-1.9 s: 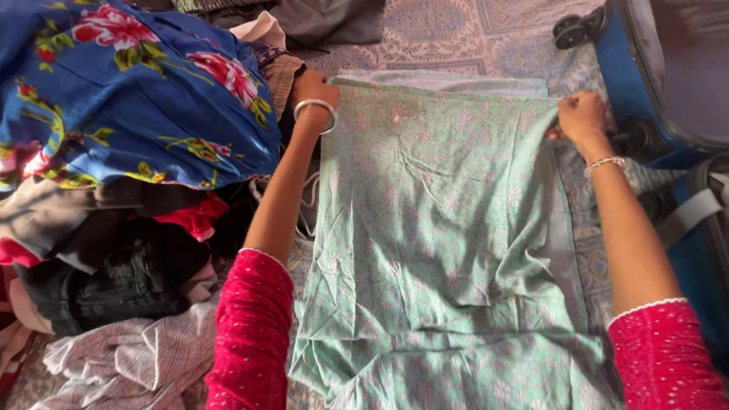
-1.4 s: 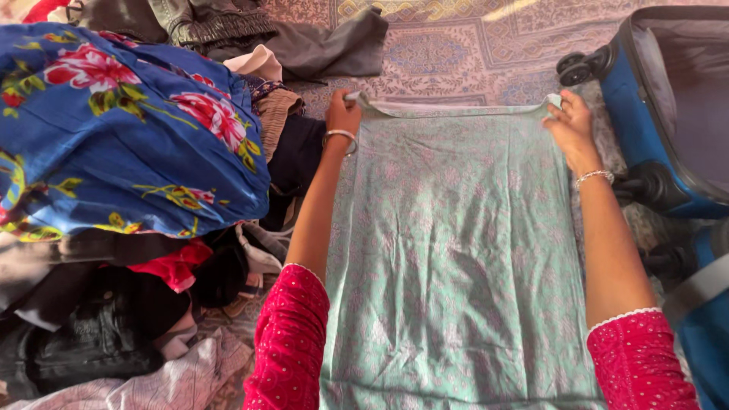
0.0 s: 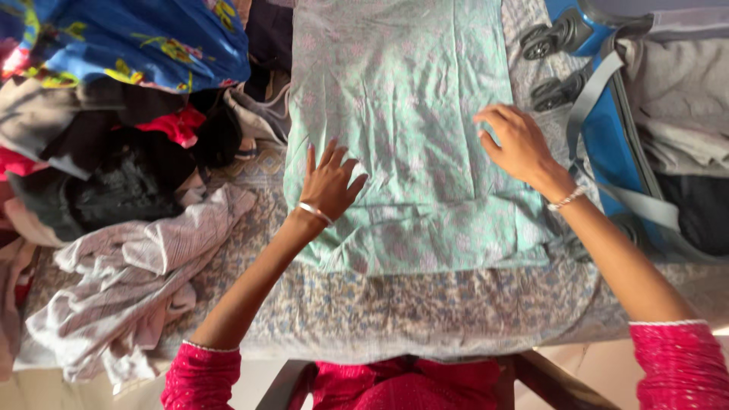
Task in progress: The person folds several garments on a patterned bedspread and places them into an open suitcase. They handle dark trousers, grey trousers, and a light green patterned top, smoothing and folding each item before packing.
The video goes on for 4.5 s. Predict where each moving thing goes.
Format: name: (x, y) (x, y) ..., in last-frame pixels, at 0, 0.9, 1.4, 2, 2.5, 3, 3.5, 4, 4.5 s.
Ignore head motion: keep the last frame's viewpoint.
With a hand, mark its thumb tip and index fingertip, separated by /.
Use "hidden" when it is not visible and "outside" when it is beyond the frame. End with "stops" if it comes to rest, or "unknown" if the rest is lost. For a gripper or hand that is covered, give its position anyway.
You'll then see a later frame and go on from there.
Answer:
light green patterned top: (410, 137) (410, 138) (417, 125) (422, 154) (421, 143) (424, 148) (420, 146) (421, 137) (423, 115)
left hand: (363, 176)/(355, 160) (348, 249)/(354, 238) (345, 137)/(329, 117) (370, 120)/(375, 115) (329, 76)/(333, 47) (364, 70)/(358, 34) (340, 63)/(339, 27) (346, 46)/(344, 19) (351, 66)/(342, 28)
right hand: (481, 136)/(477, 122) (527, 246)/(532, 238) (485, 125)/(501, 106) (479, 84)/(495, 93) (493, 69)/(502, 30) (491, 59)/(491, 25) (479, 38)/(479, 4) (463, 20)/outside (481, 46)/(486, 24)

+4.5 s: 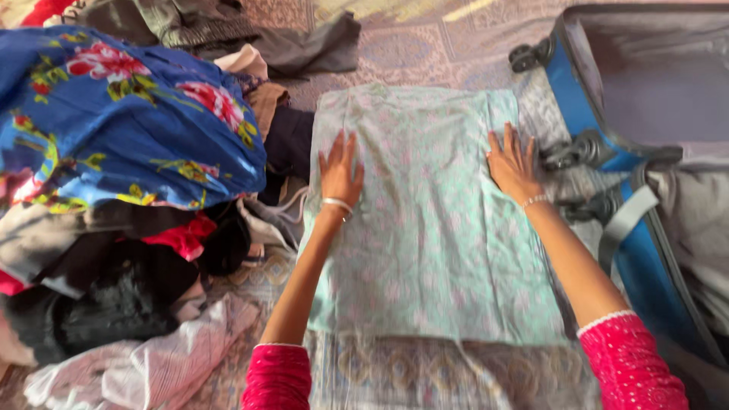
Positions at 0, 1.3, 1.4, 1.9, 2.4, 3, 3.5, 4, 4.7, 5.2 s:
light green patterned top: (431, 216) (417, 248) (421, 275) (425, 318) (422, 257) (417, 250) (415, 242) (417, 253) (425, 375) (415, 352)
left hand: (361, 169)/(354, 137) (304, 332)/(318, 314) (299, 368)/(316, 356) (295, 369)/(307, 357) (305, 207)/(306, 196) (364, 225)/(353, 195) (350, 269)/(344, 240) (339, 289)/(351, 261) outside/(379, 400) (457, 329)/(437, 290)
right hand: (488, 155)/(492, 136) (561, 347)/(534, 319) (577, 375)/(541, 349) (583, 346)/(566, 339) (534, 198)/(536, 198) (455, 229)/(465, 202) (499, 243)/(510, 216) (511, 291)/(496, 264) outside/(573, 371) (528, 367)/(529, 336)

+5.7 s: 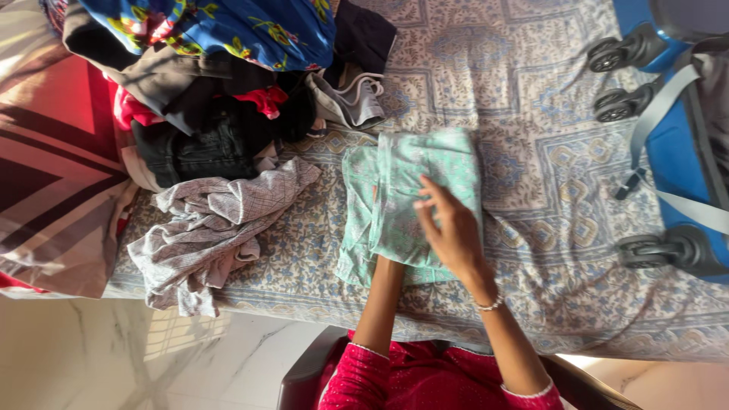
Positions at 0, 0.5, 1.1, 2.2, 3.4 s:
left hand: (382, 186)/(405, 168) (361, 200)/(365, 181) (327, 173)/(354, 164) (341, 176)/(323, 159) (395, 199)/(372, 172)
right hand: (415, 205)/(421, 176) (375, 199)/(386, 161) (358, 213)/(366, 184) (446, 150)/(441, 143) (364, 158)/(359, 148)

